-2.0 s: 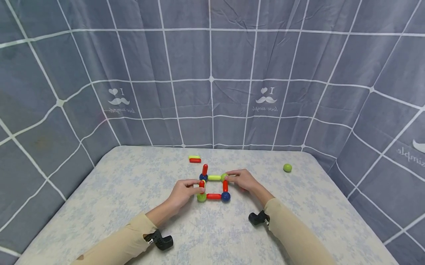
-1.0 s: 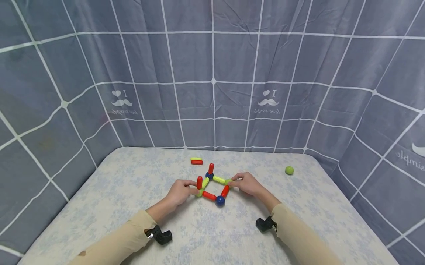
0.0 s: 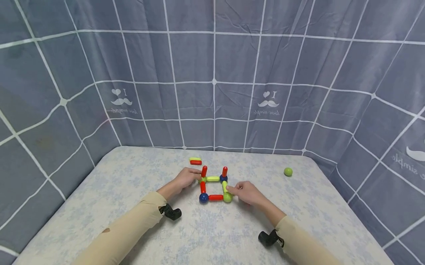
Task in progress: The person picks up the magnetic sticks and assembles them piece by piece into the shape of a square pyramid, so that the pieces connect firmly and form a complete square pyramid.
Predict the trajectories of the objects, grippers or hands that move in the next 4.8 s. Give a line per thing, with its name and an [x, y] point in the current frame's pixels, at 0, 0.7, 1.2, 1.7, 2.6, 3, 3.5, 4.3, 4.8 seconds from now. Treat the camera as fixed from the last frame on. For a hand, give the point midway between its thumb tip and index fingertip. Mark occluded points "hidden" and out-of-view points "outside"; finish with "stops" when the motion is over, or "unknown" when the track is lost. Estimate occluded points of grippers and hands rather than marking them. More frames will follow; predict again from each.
red magnetic stick: [196, 163] [196, 163] [196, 161] [197, 162] [196, 165] [195, 167] [195, 173] [206, 183] [208, 186]
left hand: [200, 176] [199, 174] [195, 163] [193, 163] [192, 166] [192, 169] [192, 175] [204, 184] [206, 186]
right hand: [228, 193] [222, 177] stops

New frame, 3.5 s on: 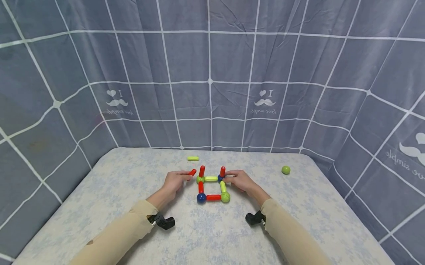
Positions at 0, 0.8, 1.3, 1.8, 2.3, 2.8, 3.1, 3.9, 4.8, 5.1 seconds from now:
red magnetic stick: [193, 173] [204, 183] [206, 186] [204, 189] [201, 188] [199, 186] [198, 181] [203, 172] stops
left hand: [190, 175] [201, 184] [204, 186] [202, 188] [199, 190] [195, 192] [194, 186] [198, 176] stops
right hand: [220, 178] [220, 178] [220, 178] [220, 178] [220, 178] [222, 183] [226, 189] [225, 200] [222, 176] [222, 177]

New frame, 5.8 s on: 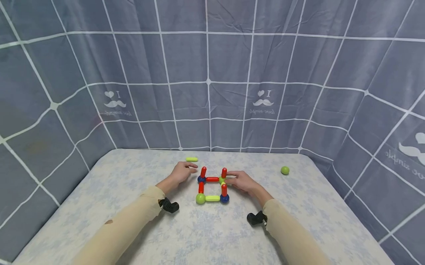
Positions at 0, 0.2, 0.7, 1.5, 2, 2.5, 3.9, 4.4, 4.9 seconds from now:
yellow-green magnetic stick: [192, 159] [195, 159] [194, 159] [192, 162] [192, 163] [194, 166] [203, 185] [202, 188] [201, 189]
left hand: [195, 169] [193, 163] [188, 160] [186, 163] [189, 166] [190, 168] [201, 186] stops
right hand: [221, 178] [221, 178] [221, 178] [221, 178] [221, 178] [221, 178] [221, 178] [221, 178] [227, 187]

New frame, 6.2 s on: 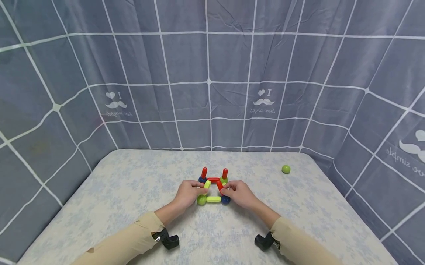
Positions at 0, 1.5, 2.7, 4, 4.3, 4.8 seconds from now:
red magnetic stick: [204, 173] [204, 173] [210, 176] stops
left hand: [205, 189] [206, 187] [207, 178] [206, 180] [205, 179] [201, 192]
right hand: [219, 192] [221, 190] [217, 178] [216, 181] [216, 180] [226, 178]

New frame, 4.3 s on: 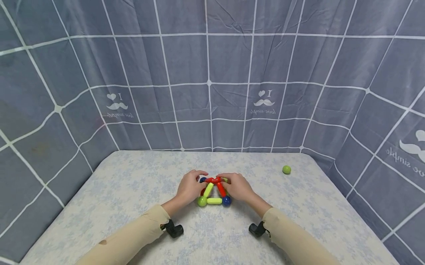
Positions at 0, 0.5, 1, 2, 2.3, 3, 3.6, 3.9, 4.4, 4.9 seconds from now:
left hand: [205, 180] [202, 193] [205, 194] [206, 194] [207, 193] [206, 193] [203, 197] stops
right hand: [216, 181] [226, 179] [221, 190] [219, 193] [219, 194] [219, 194] [227, 187] [244, 178] [267, 166] [282, 163]

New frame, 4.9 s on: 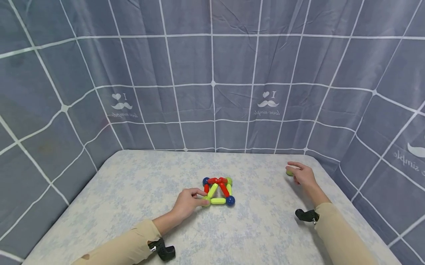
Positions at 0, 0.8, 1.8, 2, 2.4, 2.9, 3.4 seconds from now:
green magnetic ball: [290, 172] [290, 171] [281, 171] [275, 170] [263, 168] [247, 168] [233, 172]
right hand: [286, 164] [290, 171] [281, 171] [274, 170] [262, 168] [246, 169] [231, 173]

